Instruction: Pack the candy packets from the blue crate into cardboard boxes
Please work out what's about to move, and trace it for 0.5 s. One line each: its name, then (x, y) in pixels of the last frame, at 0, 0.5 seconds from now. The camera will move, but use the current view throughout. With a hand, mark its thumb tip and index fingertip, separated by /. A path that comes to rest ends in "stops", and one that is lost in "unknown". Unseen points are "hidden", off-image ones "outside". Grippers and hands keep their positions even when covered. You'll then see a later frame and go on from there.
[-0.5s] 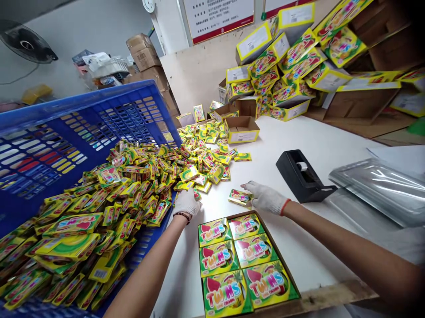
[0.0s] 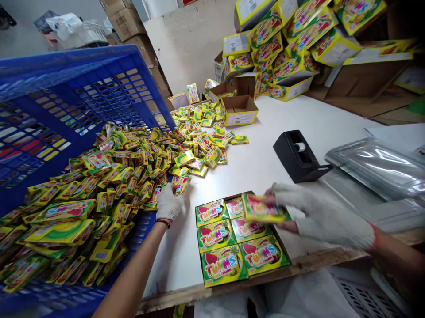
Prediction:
yellow-green Twins candy packet: (180, 185) (227, 204)
left hand: (184, 192)/(178, 188) (228, 222)/(218, 205)

